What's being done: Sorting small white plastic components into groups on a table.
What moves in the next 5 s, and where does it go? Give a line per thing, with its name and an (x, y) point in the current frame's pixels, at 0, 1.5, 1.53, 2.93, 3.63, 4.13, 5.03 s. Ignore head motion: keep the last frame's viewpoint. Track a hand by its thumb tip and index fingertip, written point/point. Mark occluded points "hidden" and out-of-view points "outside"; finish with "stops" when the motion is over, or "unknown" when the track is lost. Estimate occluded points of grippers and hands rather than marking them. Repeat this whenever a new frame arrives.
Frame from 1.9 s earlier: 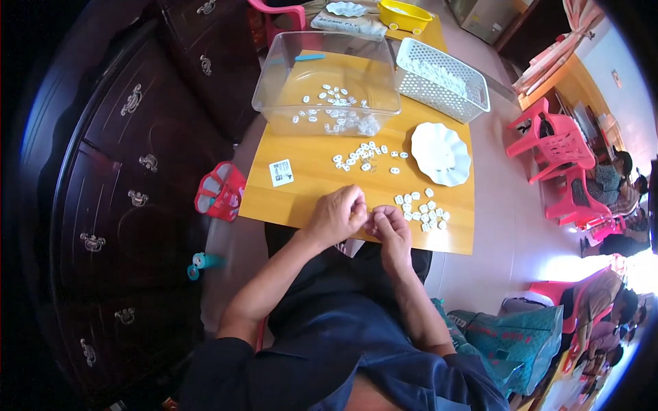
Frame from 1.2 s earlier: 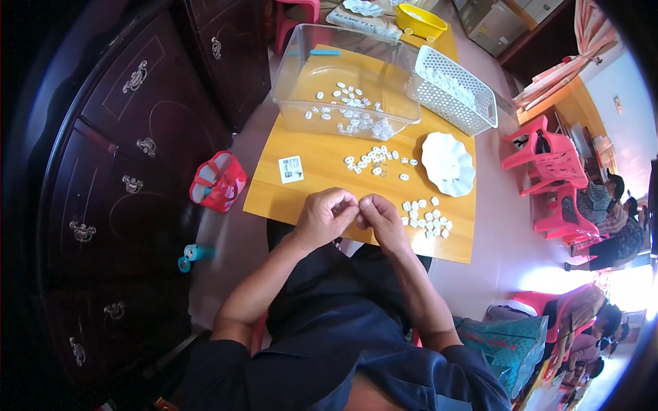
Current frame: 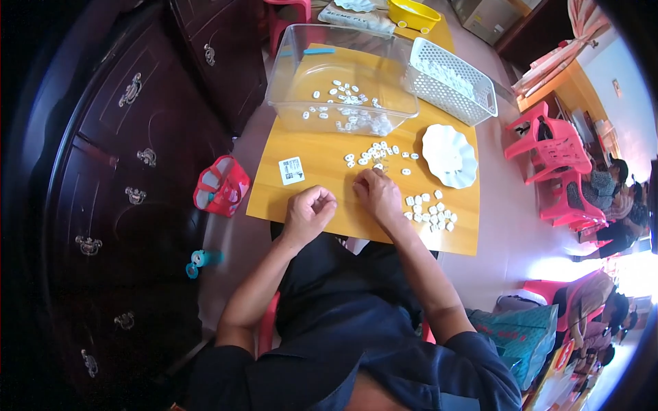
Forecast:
small white plastic base with metal parts: hidden (384, 238) (384, 238) (385, 237) (387, 236) (389, 235) (407, 229)
oval white plastic cover: hidden hidden hidden hidden hidden (361, 170) (399, 252)
left hand: (333, 202)/(332, 203) (381, 232)/(380, 232) (381, 232)/(381, 232) (382, 231)/(382, 232) (371, 210)/(374, 200) (355, 173)/(356, 161) (395, 254)/(401, 248)
right hand: (357, 184)/(361, 181) (387, 237)/(391, 236) (387, 237)/(391, 236) (386, 238)/(392, 239) (388, 236)/(394, 240) (393, 234)/(397, 237) (410, 229)/(415, 232)

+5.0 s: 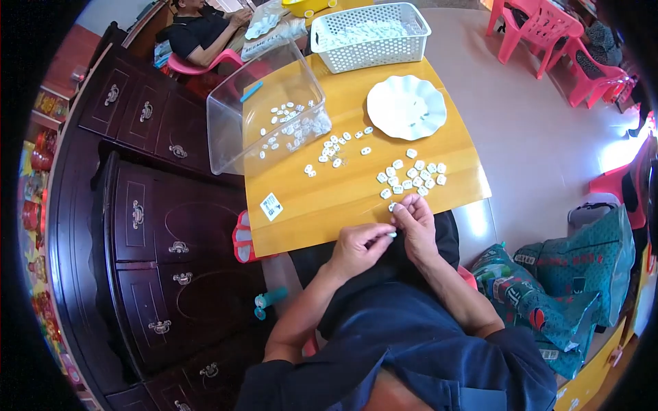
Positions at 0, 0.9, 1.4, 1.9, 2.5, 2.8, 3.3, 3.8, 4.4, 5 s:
small white plastic base with metal parts: (393, 207) (380, 215) (376, 220) (375, 220) (376, 221) (378, 219) (379, 220) (380, 217) (387, 213) (424, 239)
oval white plastic cover: (392, 234) (357, 207) (366, 213) (373, 217) (375, 219) (378, 217) (378, 218) (381, 216) (387, 213) hidden
left hand: (390, 238)/(392, 229) (356, 212)/(357, 200) (361, 219)/(366, 205) (368, 222)/(375, 210) (376, 229)/(382, 213) (380, 227)/(385, 209) (381, 227)/(384, 209) (381, 223)/(383, 210) (391, 219)/(391, 203) (388, 191)/(384, 171)
right hand: (396, 205)/(403, 205) (385, 213)/(385, 210) (381, 219)/(381, 216) (379, 220)/(379, 216) (381, 220)/(386, 210) (385, 217)/(389, 209) (387, 212)/(389, 208) (388, 211)/(391, 209) (396, 206)/(396, 205) (431, 227)/(420, 226)

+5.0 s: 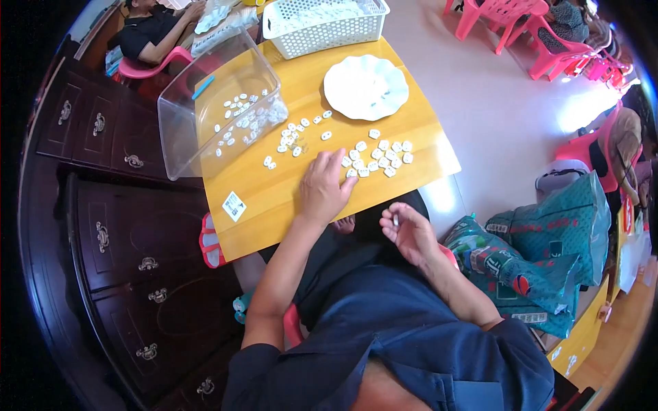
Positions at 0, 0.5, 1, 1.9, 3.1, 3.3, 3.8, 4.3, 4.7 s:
bunch of square white plastic components: (377, 155) (377, 155) (377, 155) (391, 164) (403, 205) (405, 204) (413, 201) (412, 206) hidden
small white plastic base with metal parts: (396, 220) (379, 213) (382, 211) hidden hidden hidden hidden hidden hidden
left hand: (353, 175)/(347, 155) (357, 187)/(358, 173) (378, 199)/(383, 182) (394, 205)/(389, 169) (393, 171)/(389, 140) (404, 163)/(396, 133) (417, 171)/(414, 147) (415, 197)/(423, 179) (417, 214)/(423, 199)
right hand: (401, 206)/(390, 207) (393, 192)/(372, 192) (398, 189)/(378, 188) (401, 186)/(382, 182) (400, 189)/(386, 189) (403, 189)/(388, 190) (414, 188)/(401, 190) stops

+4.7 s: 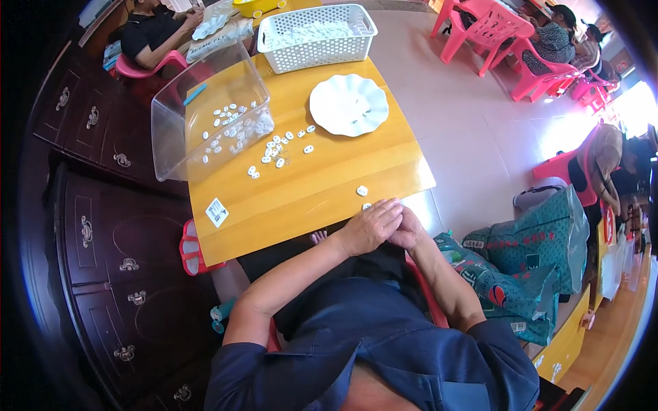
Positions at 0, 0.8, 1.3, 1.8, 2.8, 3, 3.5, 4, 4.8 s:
left hand: (393, 227)/(399, 213) (390, 225)/(395, 210) (396, 241)/(406, 228) (393, 213)/(390, 194) (372, 186)/(363, 173) (364, 184)/(358, 163) (307, 207)/(313, 198) (308, 227)/(310, 221) (316, 228)/(314, 222)
right hand: (389, 201)/(378, 201) (381, 204)/(373, 203) (384, 217)/(376, 215) (367, 194)/(361, 193) (344, 175)/(335, 176) (339, 175)/(334, 177) (369, 86)/(364, 82) (359, 4)/(355, 10) (268, 82)/(274, 78)

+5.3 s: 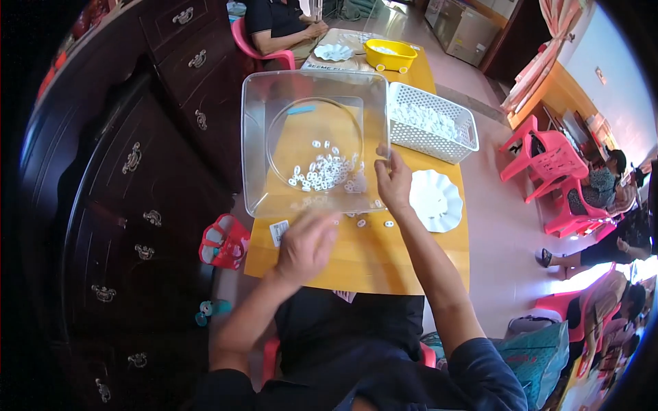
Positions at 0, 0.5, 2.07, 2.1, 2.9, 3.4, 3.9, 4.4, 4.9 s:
clear plastic bin: (316, 144) (312, 143) (323, 130) (319, 129) (317, 135) stops
bunch of oval white plastic pieces: (326, 172) (340, 175) hidden hidden (331, 181) stops
small handful of oval white plastic pieces: hidden hidden hidden hidden (358, 223) (351, 236) (358, 222) (357, 226) (357, 230)
left hand: (332, 230)/(335, 218) (334, 164)/(329, 153) (358, 173)/(345, 173) (357, 168)/(344, 169) (364, 237)/(357, 231) (333, 236)/(337, 229) (365, 242)/(367, 222) (364, 244)/(363, 228) (366, 260)/(367, 244)
right hand: (379, 162)/(383, 150) (375, 166)/(380, 152) (378, 147)/(380, 142) (377, 146)/(379, 142) (369, 133)/(375, 136) (404, 240)/(405, 236) (386, 284)/(384, 280) (382, 285)/(380, 280) (400, 264)/(401, 255)

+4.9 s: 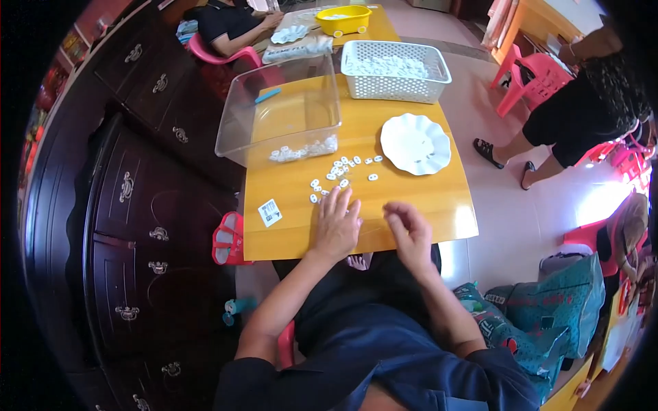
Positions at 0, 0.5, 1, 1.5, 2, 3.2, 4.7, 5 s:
clear plastic bin: (281, 111) (283, 110) (275, 115) (268, 117) (264, 123) (223, 91) (238, 61) (249, 57)
bunch of oval white plastic pieces: (303, 150) (303, 150) (303, 150) (324, 149) (330, 164) (248, 132) (270, 131) (277, 133)
left hand: (360, 221)/(357, 204) (316, 201)/(318, 188) (279, 150)/(286, 143) (317, 135)/(327, 127) (321, 158)/(332, 152) (160, 154)/(151, 105) (195, 130)/(202, 82) (201, 124)/(211, 77)
right hand: (391, 216)/(390, 207) (333, 117)/(333, 111) (349, 138)/(344, 114) (346, 146)/(341, 120) (345, 143)/(338, 122) (307, 128)/(288, 122) (291, 120)/(279, 113) (292, 123)/(283, 118)

